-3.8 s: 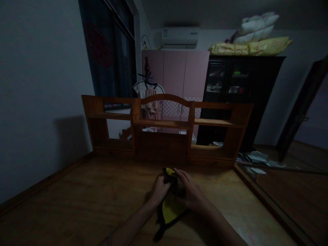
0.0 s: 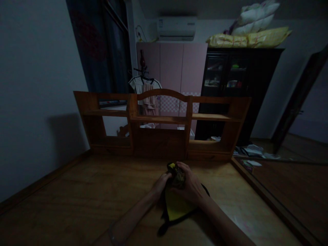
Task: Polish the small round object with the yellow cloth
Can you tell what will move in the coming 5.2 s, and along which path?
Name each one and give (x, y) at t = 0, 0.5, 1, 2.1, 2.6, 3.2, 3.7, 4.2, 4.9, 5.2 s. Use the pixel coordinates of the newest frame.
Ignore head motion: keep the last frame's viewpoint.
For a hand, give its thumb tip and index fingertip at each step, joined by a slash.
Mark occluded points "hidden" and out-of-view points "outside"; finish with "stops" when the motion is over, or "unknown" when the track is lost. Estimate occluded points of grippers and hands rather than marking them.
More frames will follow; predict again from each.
yellow cloth with dark edging: (175, 204) (175, 203) (169, 202) (172, 200) (169, 200) (177, 202) (170, 202) stops

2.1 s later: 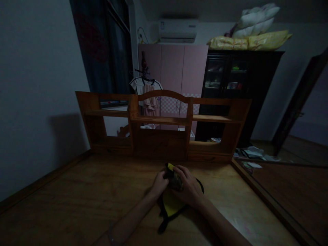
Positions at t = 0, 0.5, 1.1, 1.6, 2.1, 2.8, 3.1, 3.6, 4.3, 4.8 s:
left hand: (171, 179)/(175, 173) (171, 177)/(172, 174) (177, 179)/(177, 172) (175, 179)/(175, 179) (178, 177)/(178, 176) (176, 178)/(177, 175) (175, 178)/(176, 175) (173, 178)/(175, 175) stops

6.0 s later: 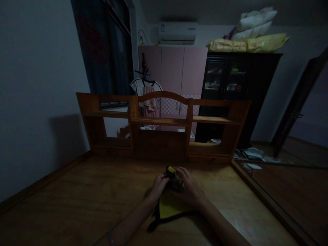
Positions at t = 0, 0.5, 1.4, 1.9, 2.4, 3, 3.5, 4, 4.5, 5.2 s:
yellow cloth with dark edging: (169, 204) (172, 203) (177, 202) (166, 200) (172, 201) (170, 201) (173, 200) (174, 201) (170, 198) (169, 196)

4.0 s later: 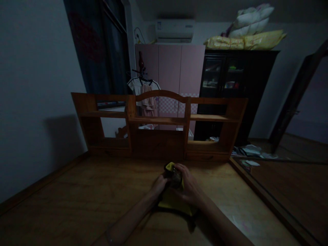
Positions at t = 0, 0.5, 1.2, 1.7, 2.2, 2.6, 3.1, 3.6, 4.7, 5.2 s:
yellow cloth with dark edging: (172, 199) (169, 197) (168, 195) (170, 200) (170, 202) (170, 205) (169, 203) (170, 202) (169, 202) (173, 205)
left hand: (174, 179)/(175, 172) (169, 181)/(172, 173) (170, 179)/(170, 170) (165, 168)/(171, 168) (172, 171)/(174, 166) (175, 178)/(177, 170) (170, 175)/(171, 172) (171, 171)/(174, 168) (173, 174)/(173, 168) (174, 177)/(176, 175)

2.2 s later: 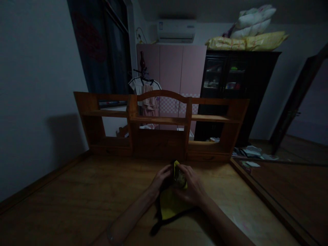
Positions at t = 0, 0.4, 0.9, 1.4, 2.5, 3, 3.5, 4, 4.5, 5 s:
left hand: (173, 171)/(175, 165) (176, 177)/(178, 170) (171, 174)/(172, 172) (172, 171)/(175, 168) (174, 174)/(174, 168) (175, 176)/(177, 175) (173, 174)/(173, 171) (171, 177)/(172, 167) (174, 174)/(177, 169) (172, 173)/(172, 167)

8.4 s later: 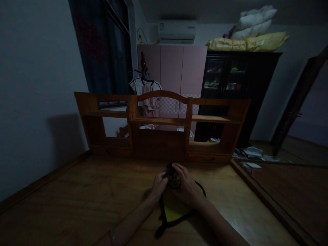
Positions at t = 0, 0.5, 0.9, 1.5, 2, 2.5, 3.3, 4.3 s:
right hand: (175, 188)/(174, 166) (170, 191)/(174, 165) (173, 190)/(177, 166) (171, 193)/(175, 167) (172, 191)/(176, 167) (170, 194)/(174, 169) (176, 189)/(176, 167) (174, 189)/(174, 168)

